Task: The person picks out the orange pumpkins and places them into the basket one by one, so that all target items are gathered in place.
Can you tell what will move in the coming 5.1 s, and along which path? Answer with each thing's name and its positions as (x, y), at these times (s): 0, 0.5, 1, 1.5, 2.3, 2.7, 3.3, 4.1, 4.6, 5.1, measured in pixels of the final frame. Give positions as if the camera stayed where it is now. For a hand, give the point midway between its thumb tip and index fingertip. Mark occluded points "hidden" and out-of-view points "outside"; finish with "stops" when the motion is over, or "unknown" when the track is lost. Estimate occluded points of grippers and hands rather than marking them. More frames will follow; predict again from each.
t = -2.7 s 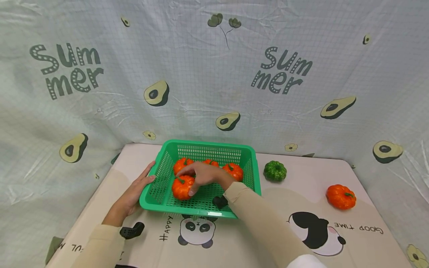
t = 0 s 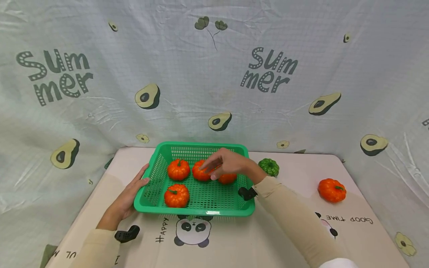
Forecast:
orange pumpkin: (332, 191) (332, 191) (332, 191) (332, 191) (332, 191) (332, 191) (332, 191) (331, 188) (322, 184) (310, 181)
right hand: (203, 174) (218, 172) (236, 170) (255, 166) (295, 164) (318, 170) (333, 179) (327, 187) (318, 184) (305, 181)

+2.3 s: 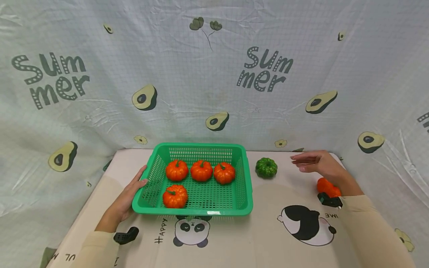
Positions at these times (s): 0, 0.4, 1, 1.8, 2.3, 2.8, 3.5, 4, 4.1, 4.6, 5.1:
orange pumpkin: (328, 188) (328, 188) (328, 188) (329, 187) (320, 182) (307, 180) (290, 179) (277, 178) (275, 178) (265, 177) (256, 176)
right hand: (292, 163) (315, 169) (330, 178) (326, 186) (316, 183) (303, 180) (286, 179) (275, 178) (273, 178) (263, 178) (254, 177)

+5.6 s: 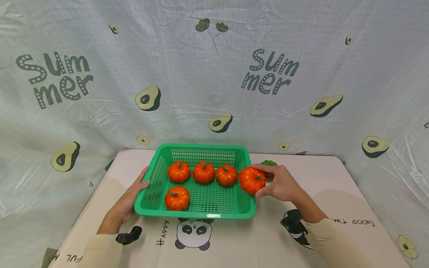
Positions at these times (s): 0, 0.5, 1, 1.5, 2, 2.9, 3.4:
orange pumpkin: (253, 180) (242, 182) (231, 186) (222, 189) (217, 194) (210, 198) (209, 199)
right hand: (249, 181) (239, 182) (227, 186) (219, 191) (212, 195) (206, 197) (205, 199)

